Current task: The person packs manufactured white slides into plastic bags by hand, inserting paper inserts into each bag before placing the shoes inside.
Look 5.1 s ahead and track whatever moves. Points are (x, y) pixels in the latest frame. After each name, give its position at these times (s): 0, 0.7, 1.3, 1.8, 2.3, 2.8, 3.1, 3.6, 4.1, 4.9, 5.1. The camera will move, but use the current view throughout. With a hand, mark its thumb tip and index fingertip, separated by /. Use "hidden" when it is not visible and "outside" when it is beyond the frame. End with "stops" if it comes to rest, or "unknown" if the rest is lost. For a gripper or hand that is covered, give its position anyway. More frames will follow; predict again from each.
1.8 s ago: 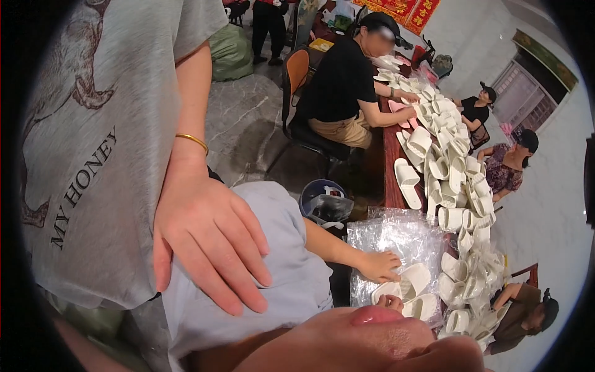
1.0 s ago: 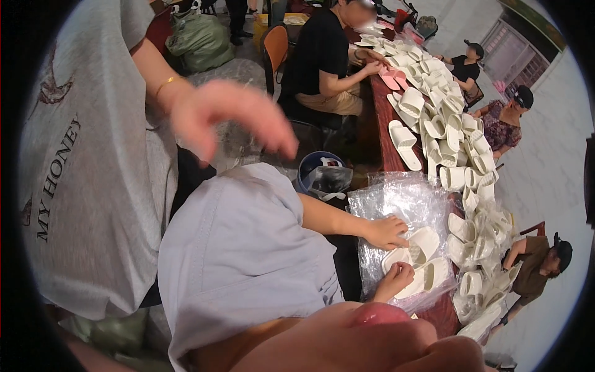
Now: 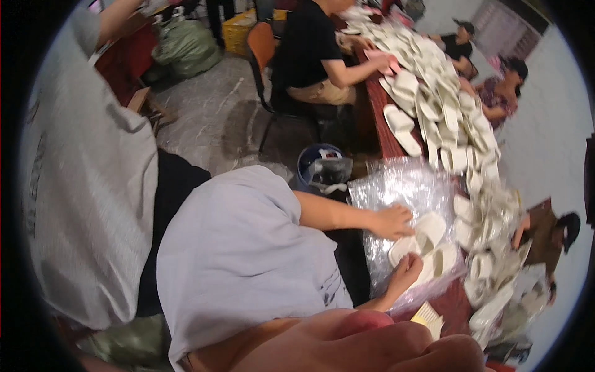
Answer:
pair of white slides: (424, 249) (432, 250) (441, 246) (460, 156) (472, 164) (472, 164) (472, 164) (472, 164) hidden hidden hidden
pair of white slides: hidden (498, 301) (498, 301) (498, 301) (498, 301) (498, 301) (504, 293) (498, 301) (504, 318) (426, 225) (454, 217)
clear plastic bag: hidden (498, 301) (498, 301) (498, 301) (498, 301) (498, 301) (505, 293) (497, 306) (507, 325) (419, 238) (449, 227)
left hand: (400, 240)/(413, 236) (418, 264)/(432, 257) (440, 257)/(443, 251) (463, 143)/(456, 138) (423, 257)/(439, 253) (404, 272)/(420, 268) (403, 273)/(420, 269) (403, 273)/(419, 269) (371, 273)/(390, 268) (159, 228)/(210, 224) (218, 256)/(261, 250)
right hand: (407, 259)/(410, 256) (416, 285)/(424, 282) (411, 285)/(422, 281) (409, 289)/(420, 285) (407, 286)/(419, 282) (436, 286)/(445, 284) (489, 293)/(503, 311) (507, 309)/(512, 315) (538, 329)/(544, 329) (480, 217)/(487, 203) (417, 275)/(439, 248)

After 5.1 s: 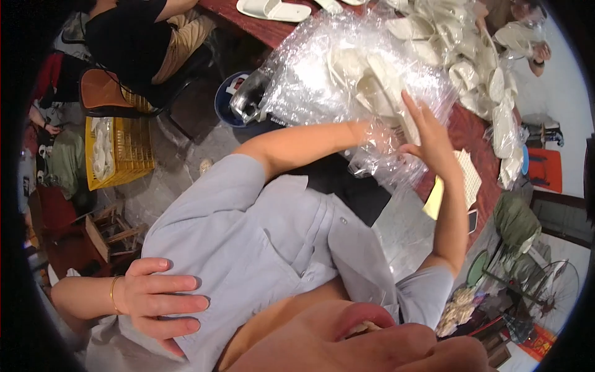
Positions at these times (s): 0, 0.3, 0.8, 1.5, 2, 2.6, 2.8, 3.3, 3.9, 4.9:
pair of white slides: (374, 86) (362, 69) (360, 75) (360, 76) (356, 96) (341, 105) (345, 100) (377, 97) (411, 101) (385, 97)
clear plastic bag: (379, 107) (372, 86) (371, 88) (365, 83) (358, 93) (348, 102) (356, 98) (340, 84) (324, 90) (324, 89)
left hand: (244, 334)/(253, 297) (383, 149)/(398, 133) (392, 176)/(403, 172) (317, 24)/(307, 25) (308, 57)/(303, 48) (289, 78)/(299, 47) (303, 75)/(315, 42) (264, 75)/(277, 56) (362, 112)/(368, 83) (353, 105)/(355, 75)
right hand: (390, 126)/(385, 85) (414, 73)/(422, 43) (410, 108)/(404, 109) (422, 98)/(417, 88) (432, 100)/(422, 88) (359, 116)/(348, 103) (347, 114)/(337, 100) (369, 106)/(367, 103) (402, 103)/(401, 99) (380, 90)/(381, 82)

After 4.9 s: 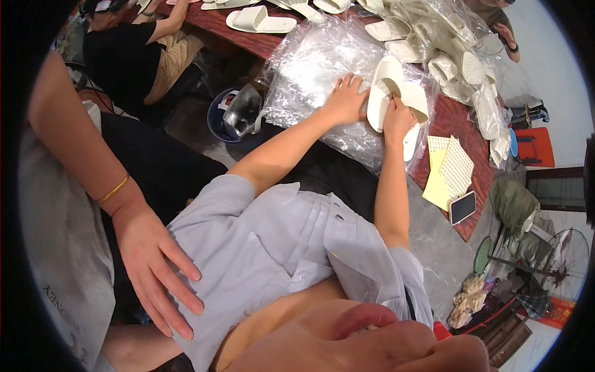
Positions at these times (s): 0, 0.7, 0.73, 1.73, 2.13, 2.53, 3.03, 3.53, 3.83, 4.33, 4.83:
left hand: (365, 115)/(368, 86) (376, 91)/(387, 77) (379, 99)/(391, 86) (386, 156)/(401, 134) (390, 154)/(401, 135) (390, 154)/(401, 135) (388, 148)/(393, 132) (346, 122)/(343, 118) (345, 123)/(346, 117) (350, 122)/(349, 114) (355, 85)/(356, 64)
right hand: (391, 101)/(392, 95) (408, 117)/(405, 106) (410, 119)/(408, 108) (405, 145)/(409, 144) (406, 144)/(409, 143) (405, 142)/(408, 140) (411, 130)/(410, 129) (364, 114)/(369, 113) (368, 113)/(374, 111) (393, 115)/(396, 106) (384, 102)/(392, 93)

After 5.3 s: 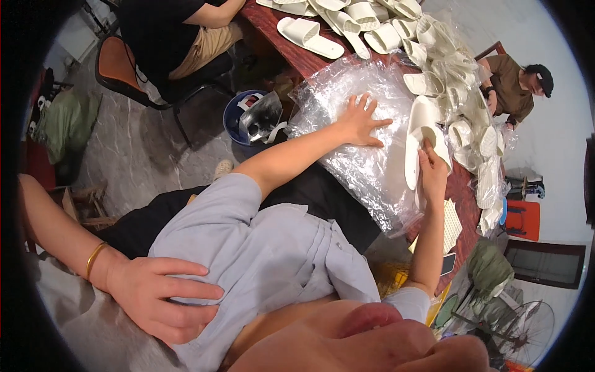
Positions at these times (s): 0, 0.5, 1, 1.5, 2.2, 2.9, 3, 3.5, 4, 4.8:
pair of white slides: (428, 144) (394, 13) hidden hidden hidden hidden hidden hidden hidden hidden
pair of white slides in a clear bag: hidden hidden (492, 183) (492, 183) (496, 129) (438, 172) (409, 162) (393, 140) stops
left hand: (381, 147)/(392, 122) (380, 153)/(390, 127) (374, 142)/(385, 118) (387, 178)/(405, 162) (390, 185)/(406, 167) (395, 168)/(408, 155) (393, 178)/(406, 163) (403, 190)/(415, 165) (391, 184)/(403, 168) (392, 237)/(413, 241)
right hand: (423, 152)/(428, 141) (400, 6)/outside (394, 170)/(407, 153) (396, 172)/(403, 158) (507, 151)/(513, 150) (480, 106)/(471, 94) (430, 96)/(425, 84) (422, 192)/(420, 189) (409, 160)/(404, 151) (389, 144)/(384, 142)

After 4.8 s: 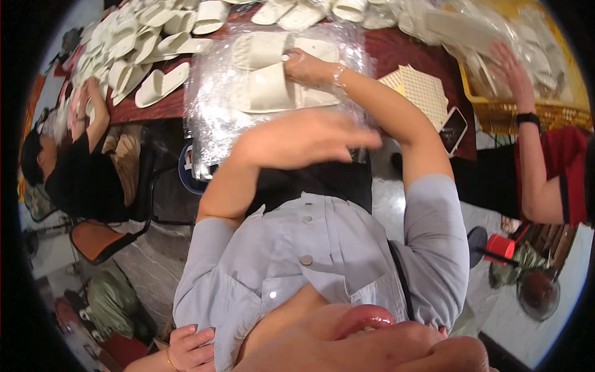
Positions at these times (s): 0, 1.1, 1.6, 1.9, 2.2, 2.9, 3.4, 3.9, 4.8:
pair of white slides in a clear bag: (284, 74) (274, 83) (274, 83) (274, 83) (274, 83) (274, 83) (271, 116) (279, 111) (282, 109)
smartphone: (453, 130) (448, 132) (191, 127) (184, 189) (207, 135) hidden hidden hidden hidden
left hand: (346, 160)/(373, 143) (302, 62)/(301, 35) (174, 125)/(181, 107) (182, 212)/(182, 206) (165, 317)/(188, 275) (176, 311)/(176, 283) (160, 120)/(158, 111) (232, 94)/(228, 81) (236, 91)/(233, 79)
right hand: (293, 78)/(289, 80) (463, 130)/(468, 118) (225, 173)/(203, 143) (310, 133)/(301, 116) (396, 126)/(397, 114) (358, 111)/(362, 100) (342, 97)/(345, 92) (344, 105)/(337, 93) (346, 96)/(340, 93)

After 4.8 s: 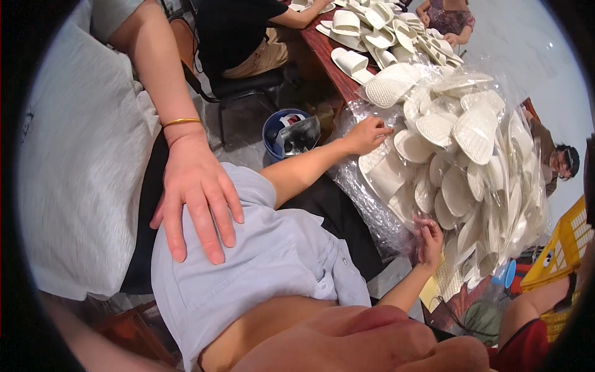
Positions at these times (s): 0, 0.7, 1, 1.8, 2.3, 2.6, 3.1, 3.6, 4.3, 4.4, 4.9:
pair of white slides in a clear bag: (390, 186) (390, 179) (387, 173) (384, 174) (390, 179) (383, 181) (390, 179) (385, 175) (410, 181) stops
heap of bagged white slides: (465, 158) (465, 158) (465, 158) (465, 158) (465, 158) (465, 158) (475, 156) (465, 162) (482, 190) (474, 191) (469, 201)
left hand: (383, 141)/(392, 133) (383, 139)/(391, 131) (382, 141)/(390, 133) (379, 139)/(387, 130) (375, 138)/(382, 128) (372, 141)/(379, 132) (379, 143)/(389, 132) (371, 145)/(384, 130) (394, 182)/(432, 171) (392, 173)/(429, 162) (400, 131)/(421, 120)
right hand: (424, 227)/(423, 222) (415, 218)/(413, 218) (385, 204)/(394, 193) (398, 187)/(408, 173) (419, 238)/(419, 228) (447, 223)/(435, 204) (451, 153)/(452, 133) (455, 66)/(459, 64) (462, 156)/(467, 133) (464, 197)/(470, 172) (437, 202)/(447, 187)

